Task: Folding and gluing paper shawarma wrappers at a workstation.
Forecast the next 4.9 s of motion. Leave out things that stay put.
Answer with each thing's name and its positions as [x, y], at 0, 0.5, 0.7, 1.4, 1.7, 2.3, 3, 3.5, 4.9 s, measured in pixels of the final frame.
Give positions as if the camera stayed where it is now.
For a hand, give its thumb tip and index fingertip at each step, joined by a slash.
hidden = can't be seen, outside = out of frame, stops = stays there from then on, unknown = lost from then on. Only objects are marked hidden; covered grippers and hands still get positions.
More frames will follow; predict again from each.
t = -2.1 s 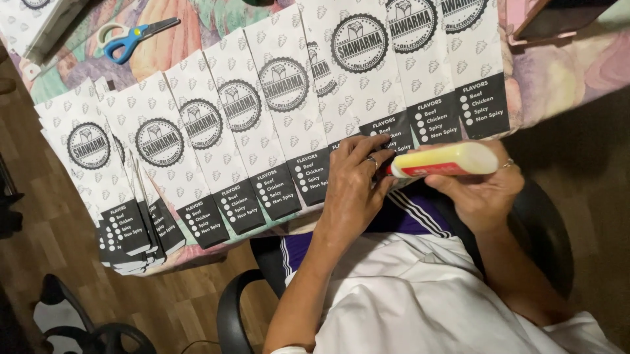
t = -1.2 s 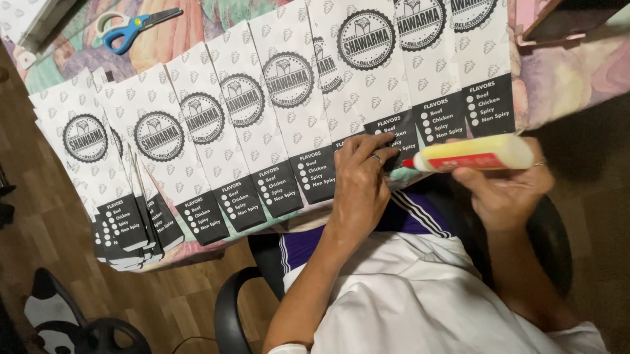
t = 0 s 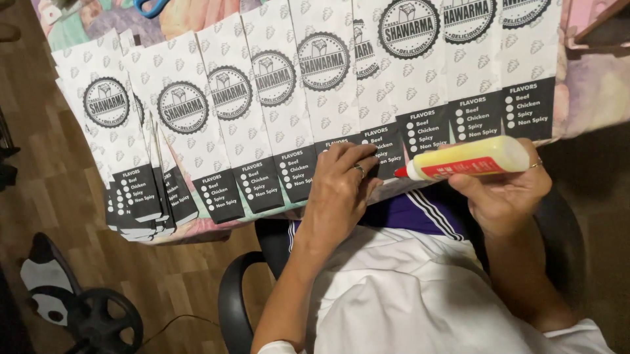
white glue bottle with red tip: [467, 160] [434, 168] [472, 162] [447, 166] [466, 163] [503, 157] [378, 179] [426, 174] [454, 159]
left hand: [381, 177]/[376, 156] [385, 188]/[377, 155] [390, 182]/[376, 158] [363, 175]/[375, 155] [365, 174]/[376, 154] [346, 176]/[354, 158] [342, 199]/[339, 174] [344, 185]/[338, 175] [311, 199]/[328, 175]
right hand: [455, 175]/[487, 150] [419, 186]/[438, 167] [454, 175]/[487, 156] [433, 177]/[458, 160] [446, 175]/[472, 158] [485, 169]/[531, 128] [357, 194]/[374, 168] [409, 190]/[436, 162] [439, 171]/[478, 139]

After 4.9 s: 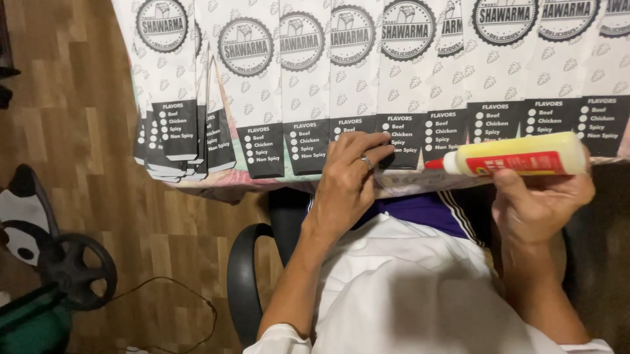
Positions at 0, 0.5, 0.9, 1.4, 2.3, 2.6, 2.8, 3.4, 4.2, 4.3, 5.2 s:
white glue bottle with red tip: [514, 157] [424, 155] [406, 152] [427, 156] [407, 151] [431, 152] [422, 154] [440, 151] [377, 145] [368, 149] [371, 153]
left hand: [359, 170]/[388, 147] [346, 175]/[350, 154] [348, 178]/[349, 153] [347, 163]/[349, 154] [325, 167]/[349, 152] [322, 171]/[348, 153] [322, 173]/[348, 153] [320, 172]/[348, 153] [298, 177]/[299, 157] [296, 182]/[298, 157] [298, 170]/[298, 159]
right hand: [498, 166]/[543, 142] [407, 169]/[436, 147] [394, 168]/[416, 149] [411, 169]/[444, 147] [397, 165]/[429, 142] [418, 169]/[452, 140] [411, 168]/[444, 147] [429, 163]/[462, 142] [369, 160]/[395, 135] [358, 164]/[380, 142] [358, 167]/[374, 153]

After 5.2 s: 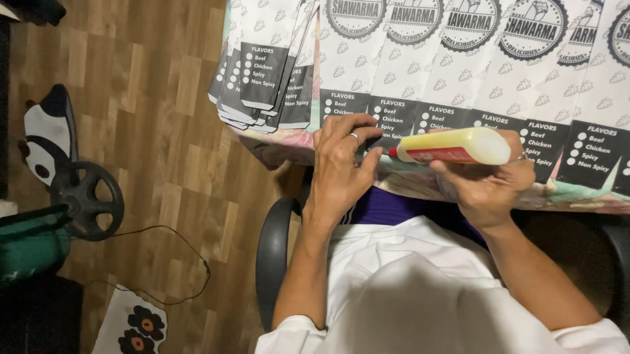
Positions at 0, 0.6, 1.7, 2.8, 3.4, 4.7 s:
white glue bottle with red tip: [453, 148] [476, 146] [398, 127] [399, 127] [408, 130] outside
left hand: [376, 146]/[380, 135] [352, 144]/[377, 131] [317, 148]/[325, 123] [325, 142]/[326, 125] [313, 143]/[325, 124] [583, 153]/outside
right hand: [434, 159]/[455, 149] [462, 158]/[499, 141] [382, 142]/[406, 118] [383, 144]/[407, 122] [393, 145]/[416, 127] outside

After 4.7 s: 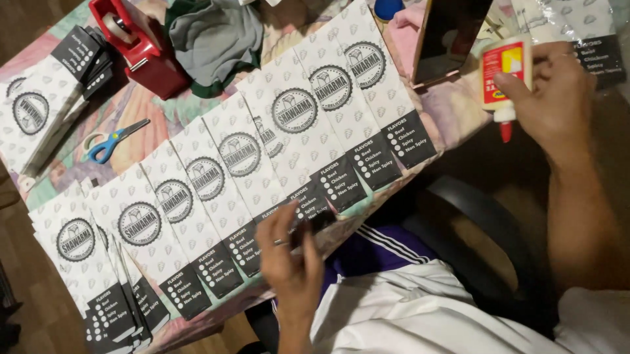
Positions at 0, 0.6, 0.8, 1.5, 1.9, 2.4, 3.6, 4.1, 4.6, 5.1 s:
white glue bottle with red tip: [505, 79] hidden hidden hidden hidden [488, 79] stops
gray cloth with green trim: [215, 41] [215, 41] [215, 41] [202, 38] [222, 58] [222, 62] [210, 68] stops
shawarma paper wrapper: [382, 88] [382, 88] [382, 88] [382, 88] [382, 88] [382, 88] [368, 100] [370, 99] stops
left hand: [299, 225]/[288, 202] [320, 269]/[309, 261] [272, 269]/[254, 263] [226, 65]/[212, 66] [213, 73]/[209, 73] [191, 64]/[193, 59] [406, 170]/[403, 158] [399, 175]/[399, 165] [399, 169]/[397, 164] [401, 162]/[398, 166]
right hand: [502, 76]/[531, 58] [428, 182]/[427, 171] [414, 175]/[411, 164] [230, 63]/[229, 54] [236, 64]/[244, 64] [246, 82]/[231, 55] [425, 163]/[419, 148] [436, 156]/[424, 155] [425, 157]/[422, 153] [420, 150]/[427, 148]

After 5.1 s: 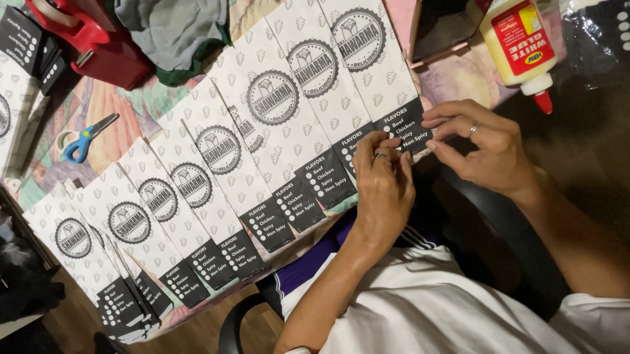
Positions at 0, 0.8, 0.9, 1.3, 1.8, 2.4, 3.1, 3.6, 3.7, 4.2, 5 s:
shawarma paper wrapper: [376, 69] [376, 68] [376, 68] [375, 69] [374, 75] [377, 83] stops
left hand: [403, 153]/[400, 157] [416, 152]/[394, 148] [409, 154]/[394, 146] [408, 151]/[398, 147] [394, 190]/[403, 165] [363, 198]/[358, 186] [365, 194]/[357, 186] [360, 190]/[361, 189] [361, 188]/[360, 190] stops
right hand: [426, 139]/[435, 138] [422, 121]/[431, 119] [424, 120]/[431, 119] [418, 125]/[433, 116] [425, 129]/[432, 123] [392, 181]/[382, 170] [402, 180]/[387, 172] [390, 171]/[388, 171] [387, 170]/[389, 171] [374, 167]/[383, 163] [370, 167]/[382, 160]

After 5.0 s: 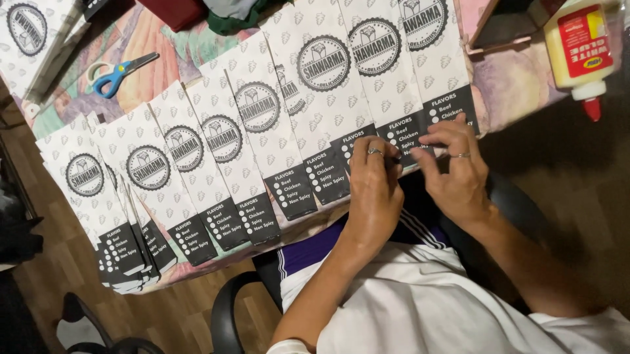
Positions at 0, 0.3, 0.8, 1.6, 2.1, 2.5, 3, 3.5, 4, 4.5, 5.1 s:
shawarma paper wrapper: [338, 97] [338, 97] [338, 97] [345, 104] [344, 104] [345, 105] [344, 106] [342, 110] [337, 113] stops
left hand: [399, 168]/[396, 164] [419, 162]/[399, 163] [383, 185]/[380, 177] [365, 190]/[360, 187] [361, 182]/[358, 186] [361, 183]/[358, 188] [364, 181]/[353, 174] [367, 181]/[354, 177] [341, 209]/[337, 199] [325, 210]/[319, 205] [325, 217]/[322, 209]
right hand: [412, 147]/[427, 141] [420, 143]/[427, 141] [409, 160]/[412, 147] [386, 180]/[382, 175] [383, 171]/[385, 172] [376, 169]/[386, 172] [378, 165]/[383, 161] [368, 169]/[379, 161] [363, 183]/[359, 172] [340, 202]/[334, 197] [355, 205]/[341, 201]

